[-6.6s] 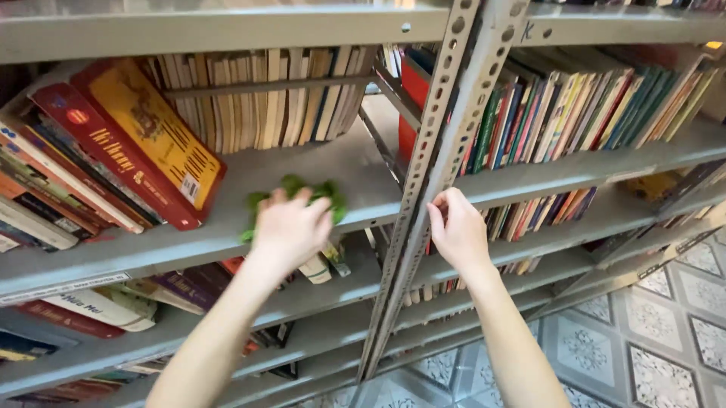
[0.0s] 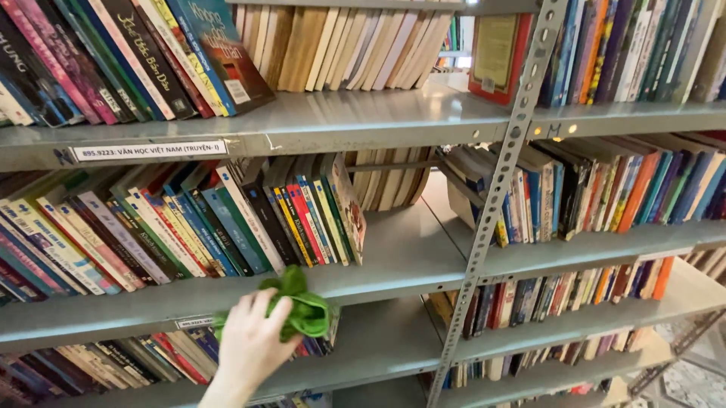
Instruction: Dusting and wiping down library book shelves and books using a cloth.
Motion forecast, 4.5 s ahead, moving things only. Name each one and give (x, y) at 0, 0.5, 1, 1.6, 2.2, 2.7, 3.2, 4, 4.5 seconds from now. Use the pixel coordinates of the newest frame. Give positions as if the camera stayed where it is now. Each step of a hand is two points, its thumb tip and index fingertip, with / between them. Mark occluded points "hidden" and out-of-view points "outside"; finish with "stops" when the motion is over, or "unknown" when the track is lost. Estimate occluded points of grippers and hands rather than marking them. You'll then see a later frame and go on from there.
green cloth: (290, 309) (408, 298) (288, 319) (406, 294) (338, 305) (268, 342) (400, 283) (351, 269) (349, 292)
thin paperback with cream illustrated cover: (349, 209) (349, 209) (349, 209) (330, 228) (325, 207) (327, 226) (251, 235) stops
left hand: (297, 324)/(285, 300) (411, 314)/(407, 284) (292, 342)/(289, 305) (407, 307)/(399, 280) (342, 325)/(335, 293) (266, 359)/(261, 332) (398, 286)/(389, 264) (352, 277)/(354, 270) (358, 307)/(358, 303)

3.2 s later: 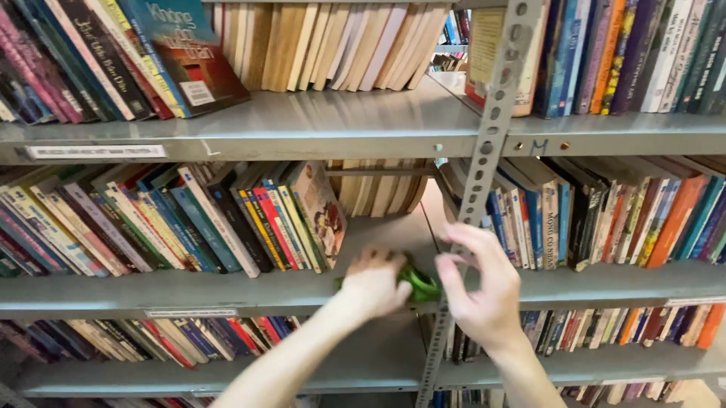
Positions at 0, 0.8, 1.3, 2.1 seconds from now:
green cloth: (406, 281) (359, 261) (348, 283) (358, 291)
left hand: (402, 285)/(399, 260) (358, 268)/(364, 261) (354, 299)/(356, 295) (359, 307)/(363, 300)
right hand: (441, 259)/(444, 227) (397, 294)/(416, 272) (383, 298)/(401, 276) (395, 291)/(412, 278)

